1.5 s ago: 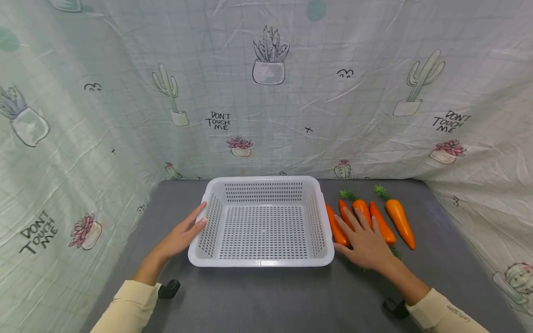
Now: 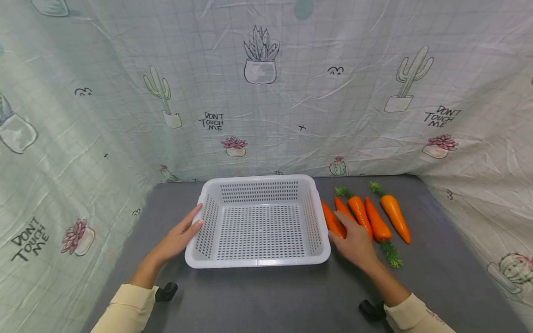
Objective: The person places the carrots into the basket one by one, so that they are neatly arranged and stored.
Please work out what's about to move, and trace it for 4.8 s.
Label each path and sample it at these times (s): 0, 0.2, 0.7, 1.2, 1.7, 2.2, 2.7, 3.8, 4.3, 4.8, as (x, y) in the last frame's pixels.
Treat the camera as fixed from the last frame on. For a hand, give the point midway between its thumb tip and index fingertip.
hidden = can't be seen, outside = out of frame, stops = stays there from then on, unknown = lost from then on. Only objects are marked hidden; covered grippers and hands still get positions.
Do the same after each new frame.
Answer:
orange toy carrot: (332, 224) (332, 224) (332, 222) (333, 222) (335, 221) (337, 218) (339, 214) (340, 204) (340, 201) (336, 198)
right hand: (331, 222) (331, 222) (330, 223) (331, 224) (333, 224) (338, 222) (340, 219) (340, 208) (339, 203) (336, 200)

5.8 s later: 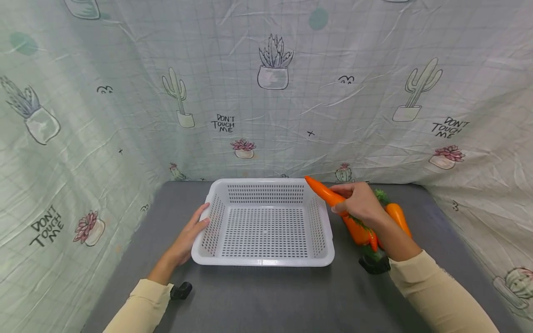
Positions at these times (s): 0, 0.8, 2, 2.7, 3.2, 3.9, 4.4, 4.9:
orange toy carrot: (330, 196) (316, 192) (294, 188) (281, 188) (274, 188) (269, 190) (266, 190) (264, 192)
right hand: (330, 200) (319, 196) (298, 189) (285, 190) (278, 191) (272, 192) (270, 192) (267, 194)

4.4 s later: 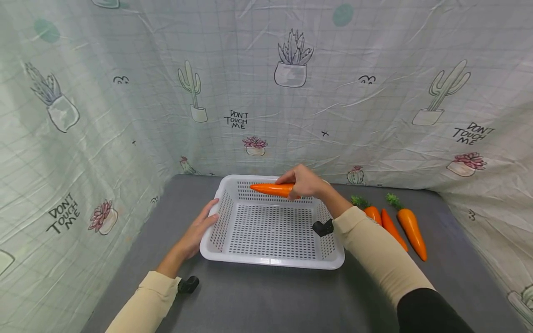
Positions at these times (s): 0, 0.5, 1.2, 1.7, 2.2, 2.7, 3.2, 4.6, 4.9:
orange toy carrot: (277, 190) (275, 192) (272, 195) (270, 199) (269, 202) (268, 205) (268, 207) (272, 205) (272, 205)
right hand: (281, 192) (278, 194) (276, 196) (274, 200) (273, 204) (272, 207) (270, 210) (278, 188) (287, 183)

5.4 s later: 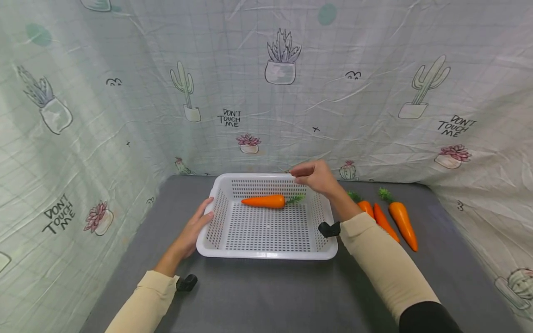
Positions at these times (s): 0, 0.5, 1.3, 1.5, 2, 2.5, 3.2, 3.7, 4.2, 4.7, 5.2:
right hand: (292, 176) (304, 177) (321, 179) (326, 181) (334, 187) (342, 196) (351, 210) (351, 219) (350, 221) (350, 217) (349, 212)

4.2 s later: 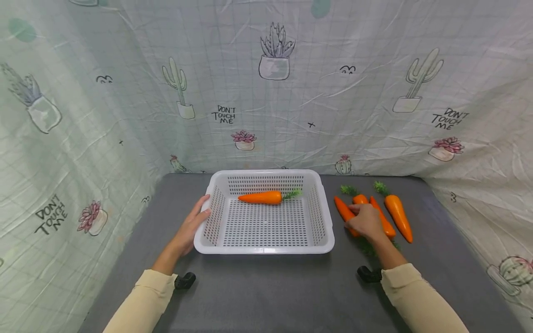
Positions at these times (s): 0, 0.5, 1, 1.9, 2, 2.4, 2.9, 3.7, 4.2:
orange toy carrot: (347, 216) (347, 212) (346, 207) (341, 198) (340, 197) (332, 192) (326, 191) (313, 191) (306, 192)
right hand: (346, 216) (346, 212) (346, 206) (342, 199) (340, 198) (334, 195) (327, 195) (316, 194) (308, 196)

